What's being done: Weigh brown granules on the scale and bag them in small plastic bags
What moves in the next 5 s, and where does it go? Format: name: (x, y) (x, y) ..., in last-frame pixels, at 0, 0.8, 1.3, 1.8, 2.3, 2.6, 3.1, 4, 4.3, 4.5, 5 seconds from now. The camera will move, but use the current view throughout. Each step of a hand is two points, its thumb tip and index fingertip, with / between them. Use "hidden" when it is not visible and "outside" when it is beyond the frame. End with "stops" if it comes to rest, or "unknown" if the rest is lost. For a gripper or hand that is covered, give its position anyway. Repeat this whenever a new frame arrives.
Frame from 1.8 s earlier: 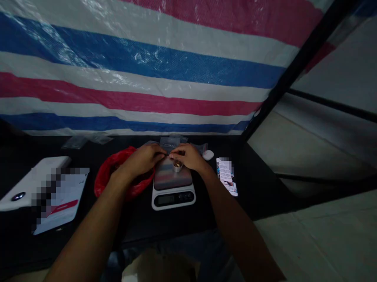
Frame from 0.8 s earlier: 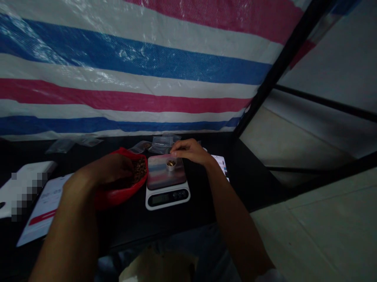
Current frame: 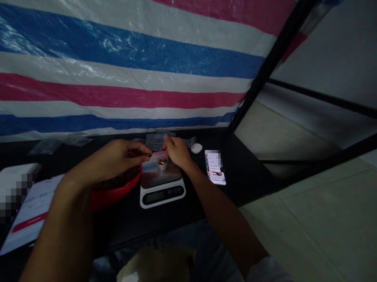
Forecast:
small clear plastic cup: (163, 164) (163, 164) (163, 164) (163, 164) (163, 164) (163, 164) (159, 161) (155, 143) (158, 144) stops
small clear zip bag: hidden hidden hidden hidden hidden hidden hidden (138, 154) (145, 158) (145, 154) (146, 149)
left hand: (147, 158)/(153, 158) (162, 160)/(168, 163) (166, 159)/(168, 156) unknown
right hand: (164, 135)/(164, 149) (163, 135)/(165, 148) (164, 135)/(166, 148) (166, 134)/(166, 145) (171, 133)/(169, 142) (172, 151)/(165, 149) (163, 167)/(160, 159) (155, 149)/(155, 140) (155, 152)/(155, 142) (155, 154)/(154, 142) (153, 152)/(147, 137)

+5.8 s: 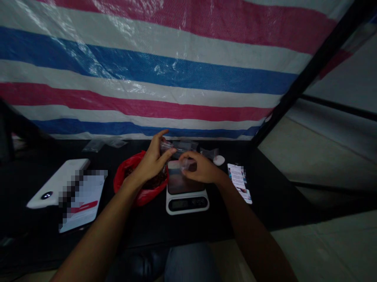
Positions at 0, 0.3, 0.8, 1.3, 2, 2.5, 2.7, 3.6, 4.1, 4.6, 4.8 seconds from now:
small clear zip bag: (167, 148) (173, 152) (174, 153) (177, 153) (180, 155) (177, 159) (181, 157) (160, 150) (158, 153) stops
left hand: (175, 149)/(168, 131) (181, 157)/(174, 135) (185, 161)/(175, 135) (176, 143)/(176, 148) (181, 150)/(180, 151) (180, 149)/(178, 151) (181, 149)/(179, 152) (163, 150)/(162, 144) (150, 162)/(155, 157) (144, 158)/(146, 154) (155, 181)/(163, 171)
right hand: (185, 172)/(180, 161) (180, 162)/(178, 156) (181, 155)/(181, 157) (185, 150)/(184, 153) (185, 151)/(184, 153) (183, 151)/(184, 154) (184, 151)/(184, 153) (197, 144)/(195, 142) (194, 146)/(192, 149) stops

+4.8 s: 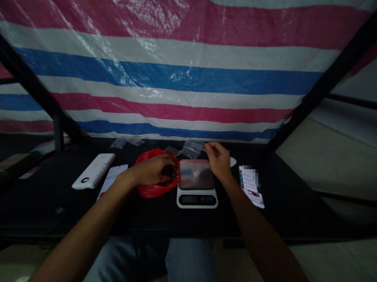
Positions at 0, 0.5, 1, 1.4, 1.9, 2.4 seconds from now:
left hand: (168, 176)/(176, 168) (168, 177)/(176, 174) (166, 170)/(172, 173) (179, 163)/(183, 166) (198, 168)/(203, 174) (197, 166)/(200, 171)

